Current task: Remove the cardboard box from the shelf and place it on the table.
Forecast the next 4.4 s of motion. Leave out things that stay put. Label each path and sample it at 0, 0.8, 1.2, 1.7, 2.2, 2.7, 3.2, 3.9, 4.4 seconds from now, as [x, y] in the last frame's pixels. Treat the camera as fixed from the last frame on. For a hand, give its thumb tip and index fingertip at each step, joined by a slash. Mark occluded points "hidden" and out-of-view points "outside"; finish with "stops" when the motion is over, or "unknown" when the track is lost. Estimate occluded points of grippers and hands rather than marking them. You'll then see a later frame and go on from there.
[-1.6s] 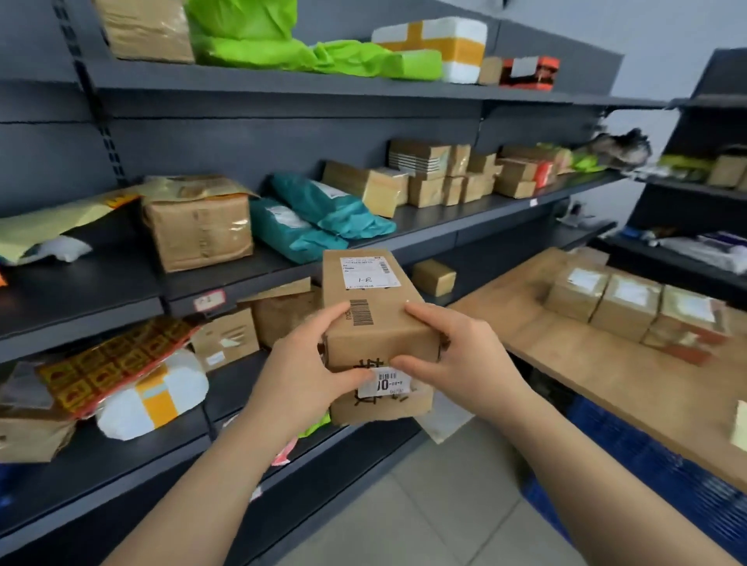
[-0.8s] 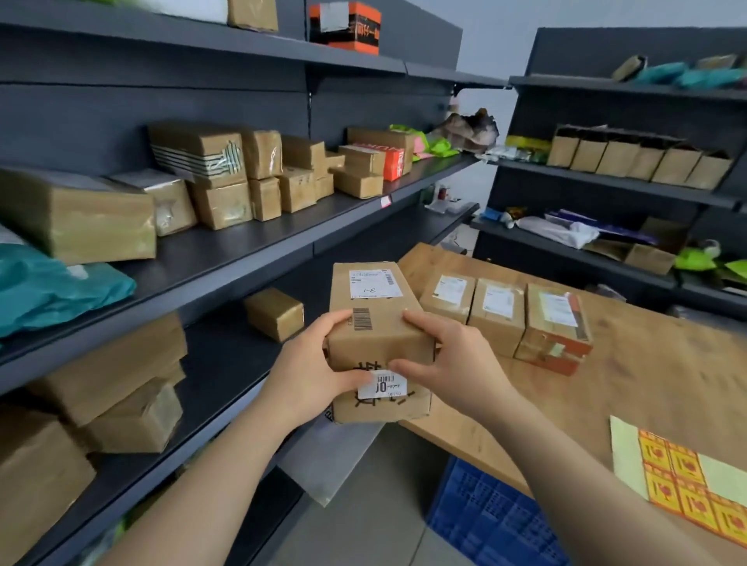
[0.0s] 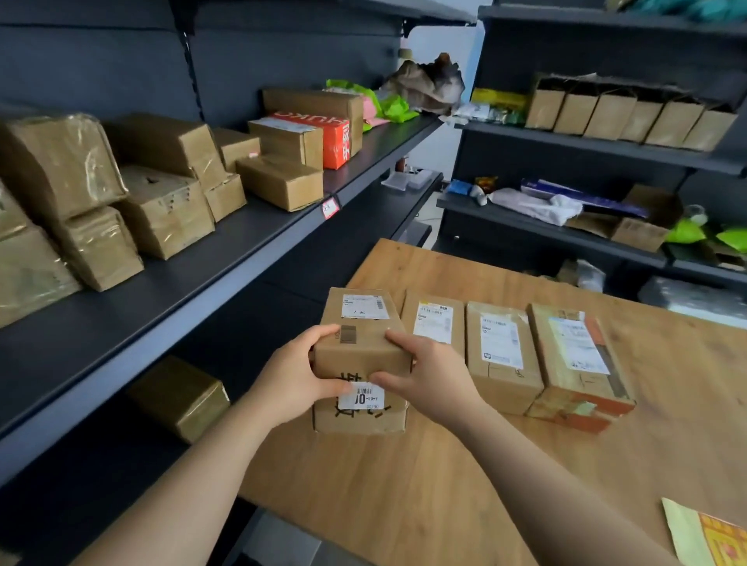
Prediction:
tall cardboard box with printed barcode: [362, 354] [361, 320] stops
left hand: [356, 385]/[343, 320] [348, 366]/[344, 321] [344, 348]/[339, 320] [319, 367]/[307, 342] outside unknown
right hand: [369, 373]/[386, 325] [370, 364]/[381, 338] [368, 356]/[380, 333] [346, 369]/[343, 346] outside unknown

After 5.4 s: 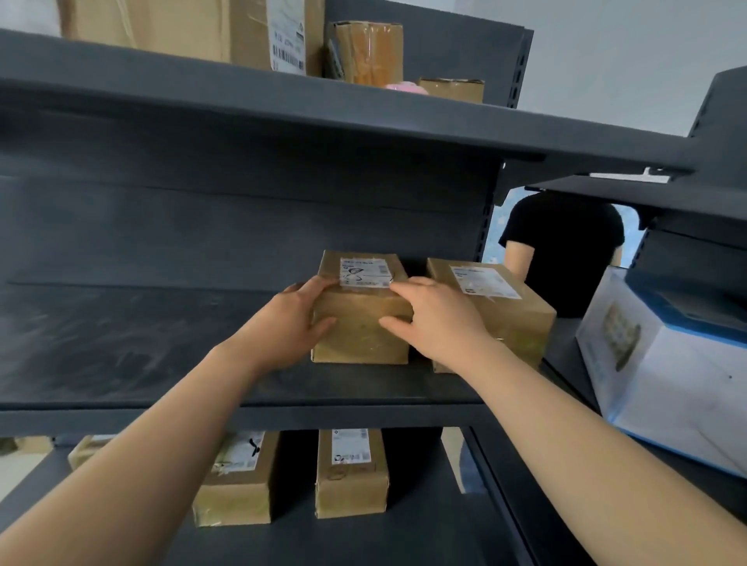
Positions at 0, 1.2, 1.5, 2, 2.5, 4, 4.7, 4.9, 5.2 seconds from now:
cardboard box with black 8 on its label: [361, 306] [247, 519] hidden hidden hidden hidden hidden hidden hidden
left hand: [334, 319]/[339, 278] outside/[236, 433] unknown
right hand: [379, 315]/[385, 278] outside/[347, 494] unknown

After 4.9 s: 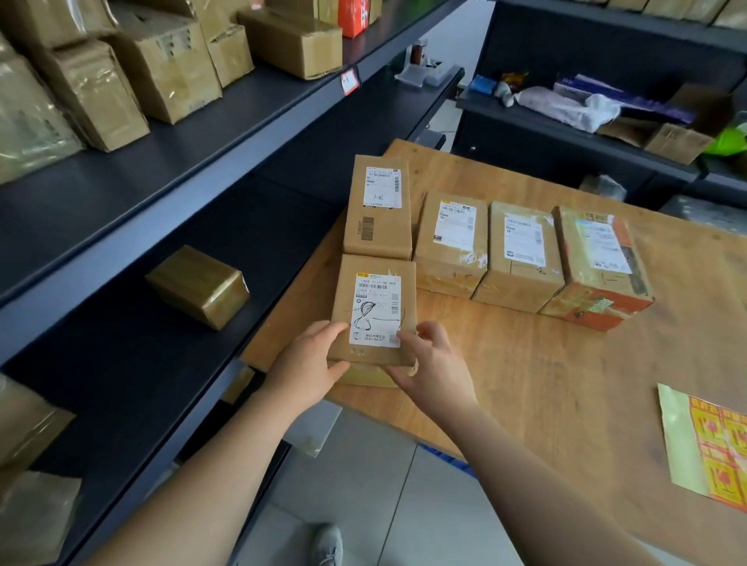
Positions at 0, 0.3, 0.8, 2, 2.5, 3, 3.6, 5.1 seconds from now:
left hand: [347, 359]/[347, 319] [341, 355]/[334, 323] outside unknown
right hand: [385, 366]/[398, 331] [389, 368]/[391, 341] [270, 562]/[251, 517] unknown

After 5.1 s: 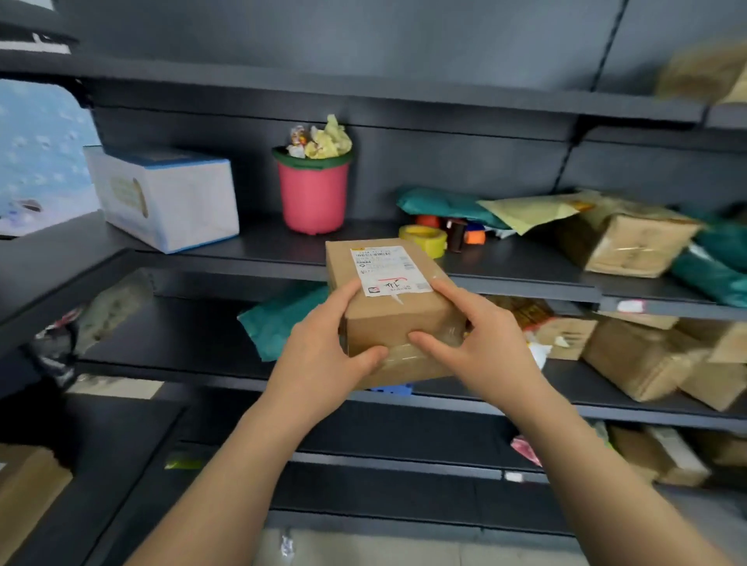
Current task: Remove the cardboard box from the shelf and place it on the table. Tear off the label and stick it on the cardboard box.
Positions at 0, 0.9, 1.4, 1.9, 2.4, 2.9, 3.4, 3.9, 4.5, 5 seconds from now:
cardboard box with red mark on its label: [393, 308] outside outside outside outside outside outside stops
left hand: [389, 351]/[366, 274] outside outside outside outside outside outside outside outside outside
right hand: [411, 339]/[429, 277] outside outside outside outside outside outside outside unknown

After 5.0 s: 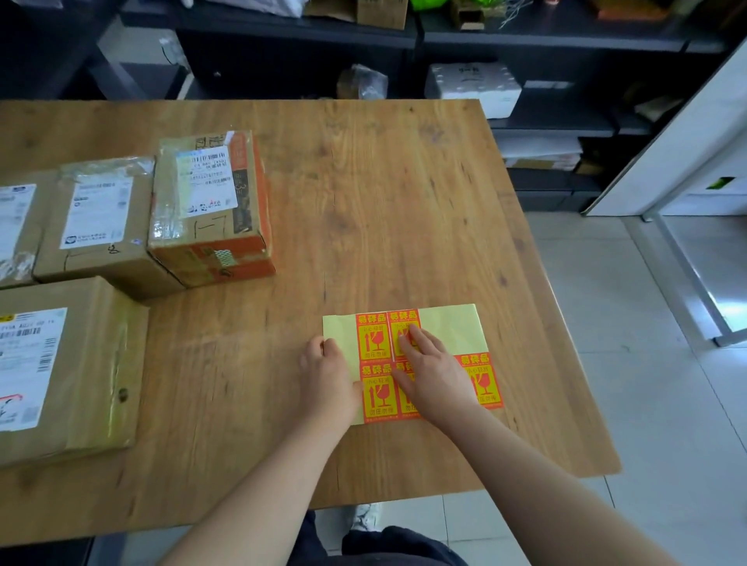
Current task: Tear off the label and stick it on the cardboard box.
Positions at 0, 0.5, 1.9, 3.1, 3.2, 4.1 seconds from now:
red and yellow fragile sticker: [373, 336] [378, 336] [378, 337] [304, 345] [284, 352] [36, 412]
left hand: [363, 374]/[330, 338] [367, 376]/[345, 360] [359, 376]/[354, 363] [291, 349]/[289, 369] [269, 357]/[262, 380] [4, 413]/[8, 419]
right hand: [390, 362]/[401, 327] [391, 363]/[401, 328] [390, 355]/[388, 359] [328, 346]/[334, 336] [300, 344]/[307, 338] [41, 404]/[37, 424]

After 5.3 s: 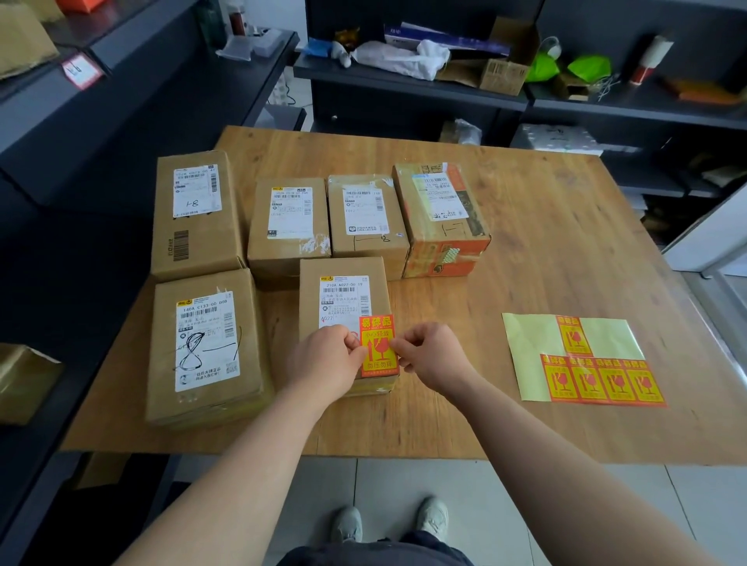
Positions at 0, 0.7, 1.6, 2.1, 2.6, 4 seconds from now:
cardboard box with red mark on its label: [344, 315] [344, 315] [344, 315] [344, 315] [344, 315] [488, 225]
red and yellow fragile sticker: [378, 345] [378, 347] [376, 349] [364, 348] [374, 348] [540, 244]
left hand: [365, 340]/[356, 348] [365, 344]/[348, 336] [368, 355]/[357, 311] [341, 350]/[328, 310] [341, 353]/[331, 313] [484, 242]/[474, 209]
right hand: [390, 338]/[394, 351] [384, 343]/[391, 349] [386, 353]/[387, 315] [361, 364]/[360, 319] [382, 362]/[378, 317] [550, 247]/[544, 243]

